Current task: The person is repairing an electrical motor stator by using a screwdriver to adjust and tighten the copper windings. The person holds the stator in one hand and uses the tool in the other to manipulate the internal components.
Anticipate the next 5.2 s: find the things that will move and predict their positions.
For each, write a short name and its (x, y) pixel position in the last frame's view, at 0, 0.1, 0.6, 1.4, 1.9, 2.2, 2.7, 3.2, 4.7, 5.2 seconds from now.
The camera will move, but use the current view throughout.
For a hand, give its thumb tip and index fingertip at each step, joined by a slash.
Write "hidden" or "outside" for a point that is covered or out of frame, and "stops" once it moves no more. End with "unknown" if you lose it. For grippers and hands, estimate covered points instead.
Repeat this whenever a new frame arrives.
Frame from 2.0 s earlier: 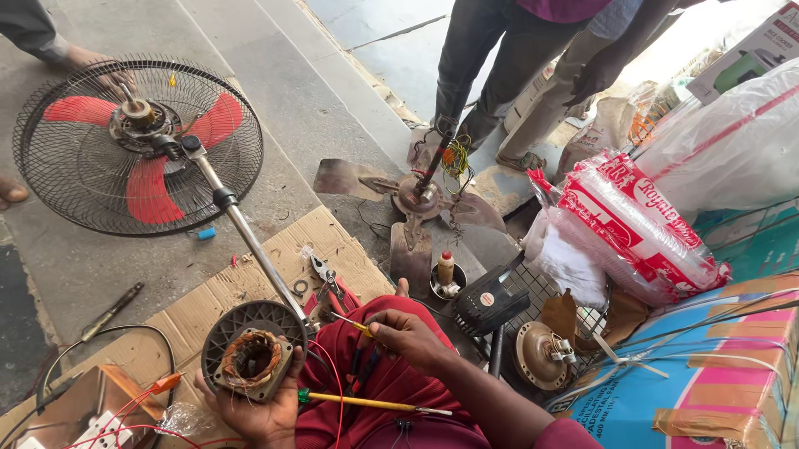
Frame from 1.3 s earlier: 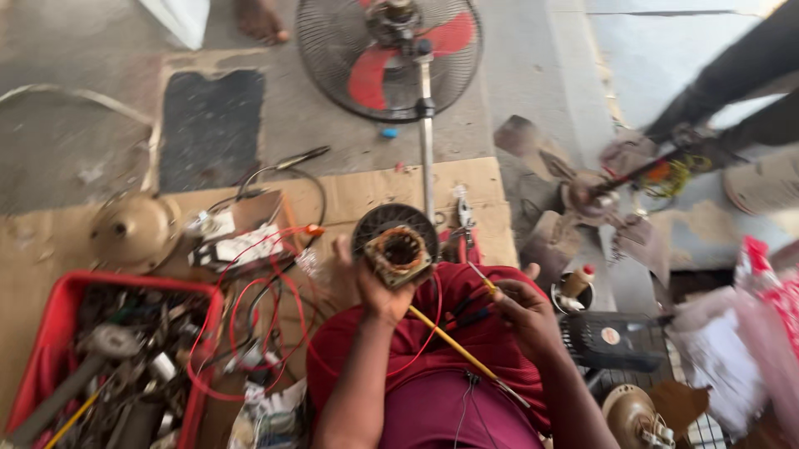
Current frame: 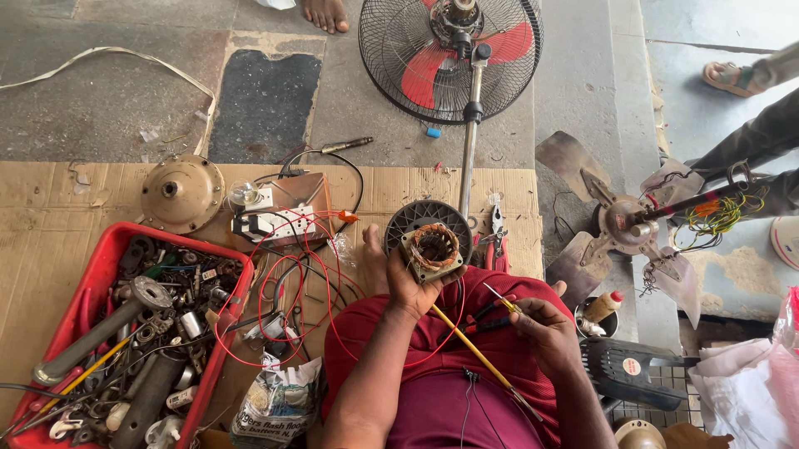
motor stator with copper windings: (432, 251) (433, 251) (434, 255) (432, 249) (429, 240) (428, 237) (427, 230) (430, 227) (406, 233) (408, 230)
small yellow-handled screwdriver: (507, 304) (508, 305) (515, 312) (515, 306) (521, 305) (523, 304) (521, 304) (496, 265) (497, 279) (497, 269)
left hand: (401, 233)/(438, 221) (401, 233)/(439, 221) (399, 236)/(438, 223) (396, 237)/(433, 223) (394, 235)/(427, 219) (392, 234)/(423, 218) (379, 228)/(416, 214) (382, 227)/(416, 214) (369, 219)/(403, 204) (363, 219)/(403, 203)
right hand: (513, 311)/(513, 300) (513, 311)/(513, 300) (522, 319)/(521, 306) (526, 316)/(523, 305) (532, 313)/(525, 303) (534, 313)/(528, 303) (532, 314)/(527, 303) (494, 277)/(496, 257) (500, 277)/(493, 270) (501, 270)/(493, 262)

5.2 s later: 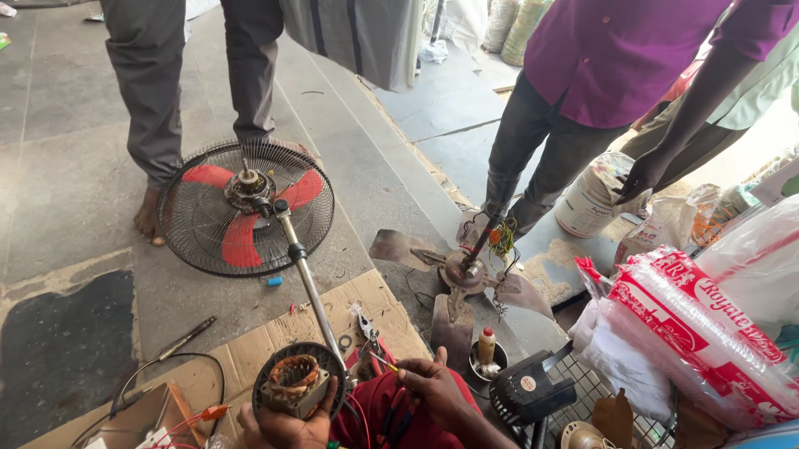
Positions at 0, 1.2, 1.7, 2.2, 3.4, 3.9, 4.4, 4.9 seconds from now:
motor stator with copper windings: (295, 384) (330, 376) (327, 378) (329, 377) (307, 393) stops
small yellow-handled screwdriver: (393, 368) (402, 359) (380, 379) (373, 381) (353, 400) (351, 404) (382, 381) (412, 371)
left hand: (240, 403)/(279, 360) (287, 396)/(318, 356) (270, 409)/(305, 370) (281, 401)/(307, 364) (247, 414)/(294, 367) stops
right hand: (396, 367)/(388, 363) (418, 365)/(412, 349) (399, 384)/(395, 371) (392, 385)/(386, 371) (372, 402)/(365, 390) (369, 407)/(362, 394) (399, 380)/(390, 377) (419, 369)/(409, 369)

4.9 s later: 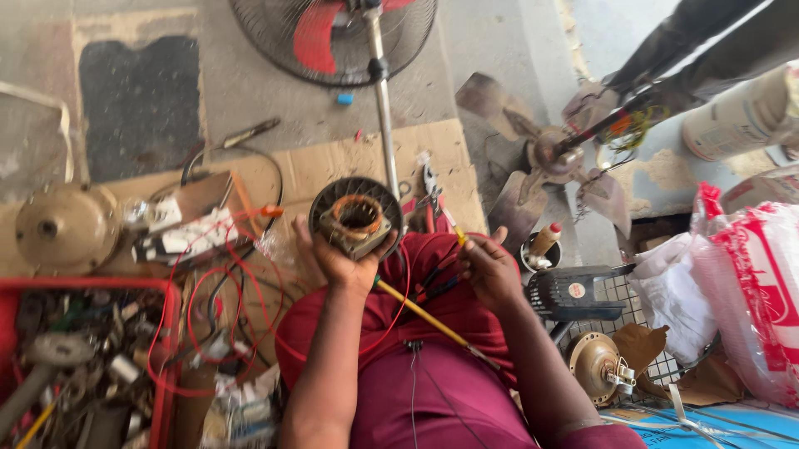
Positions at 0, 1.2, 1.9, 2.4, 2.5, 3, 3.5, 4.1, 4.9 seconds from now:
motor stator with copper windings: (356, 224) (375, 234) (372, 238) (369, 230) (369, 230) (360, 235) stops
small yellow-handled screwdriver: (459, 236) (456, 257) (544, 291) (512, 291) (512, 290) (496, 291) stops
left hand: (297, 220)/(346, 193) (325, 226)/(366, 202) (316, 229)/(338, 202) (316, 227)/(348, 202) (315, 231)/(328, 207) (304, 229)/(321, 205) (304, 230)/(321, 205) (306, 231)/(318, 206) (307, 230)/(328, 203)
right hand: (468, 236)/(457, 232) (460, 274)/(456, 249) (520, 277)/(526, 296) (489, 281)/(495, 296) (490, 281)/(495, 296) (475, 282)/(481, 297) stops

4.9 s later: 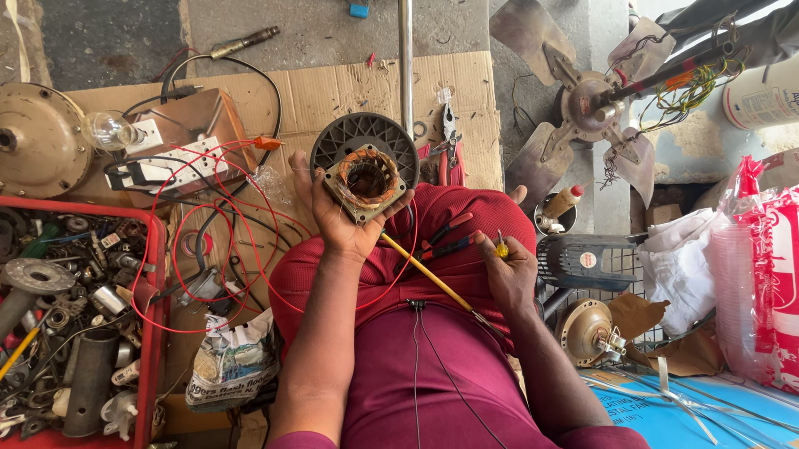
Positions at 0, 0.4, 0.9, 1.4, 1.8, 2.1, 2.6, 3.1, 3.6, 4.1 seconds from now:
left hand: (306, 168)/(331, 138) (305, 167)/(338, 137) (311, 167)/(340, 139) (318, 165)/(364, 141) (322, 166)/(354, 140) (319, 166)/(343, 139) (307, 164)/(352, 136) (293, 159)/(370, 148) stops

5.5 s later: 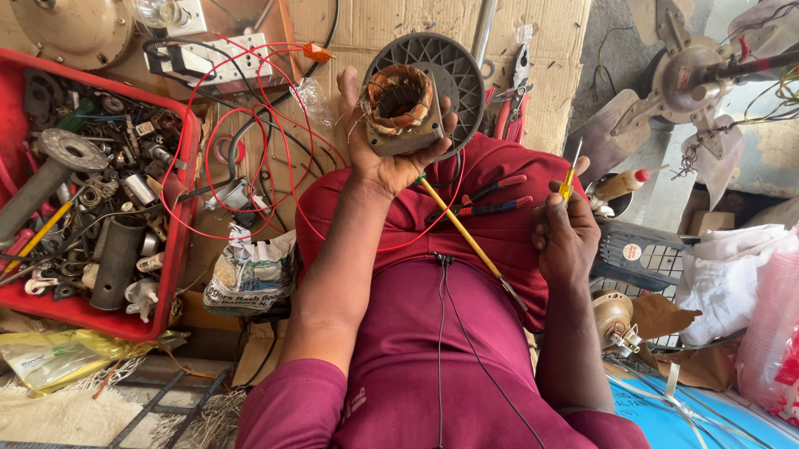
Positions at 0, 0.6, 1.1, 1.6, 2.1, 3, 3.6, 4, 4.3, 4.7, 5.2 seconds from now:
motor stator with copper windings: (402, 109) (400, 111) (400, 111) (423, 121) (440, 128) (461, 157) stops
small yellow-handled screwdriver: (567, 183) (570, 185) (570, 184) (568, 185) (491, 156) (515, 159) (525, 162) (521, 163) (522, 165) (516, 166) (526, 166)
left hand: (345, 74)/(424, 77) (344, 73)/(423, 80) (342, 74)/(423, 82) (359, 79)/(431, 70) (394, 94)/(444, 88) (429, 124)/(460, 120) (436, 129)/(465, 125) (440, 137)/(466, 129) (440, 139)/(466, 130) (437, 139)/(463, 129) (431, 133)/(459, 126)
right hand: (557, 197)/(553, 184) (558, 198)/(555, 185) (559, 197)/(555, 184) (577, 196)/(558, 184) (506, 178)/(506, 156) (470, 164)/(495, 164) (481, 166)/(507, 168) stops

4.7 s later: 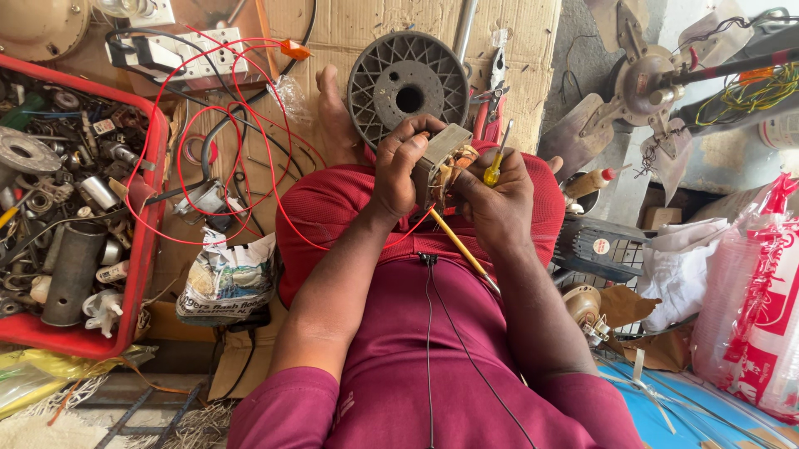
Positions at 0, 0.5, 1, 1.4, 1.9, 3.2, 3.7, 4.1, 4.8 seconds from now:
motor stator with copper windings: (444, 165) (442, 163) (440, 159) (435, 153) (413, 123) (410, 125) (409, 128) (407, 128) (404, 122)
small yellow-handled screwdriver: (494, 166) (504, 166) (502, 162) (537, 153) (538, 166) (557, 189) stops
left hand: (418, 139)/(443, 130) (412, 134)/(438, 126) (408, 124)/(435, 119) (396, 112)/(427, 112) (369, 82)/(422, 85) (361, 88)/(403, 81) (355, 90)/(351, 69) (355, 89)/(350, 69) (353, 85)/(354, 75)
right hand: (459, 169)/(481, 162) (463, 171)/(485, 162) (464, 165)/(481, 160) (505, 158)/(522, 142) (521, 176)/(552, 135) (555, 185)/(555, 162) (594, 201)/(559, 166) (578, 198)/(557, 173) (594, 200)/(557, 172)

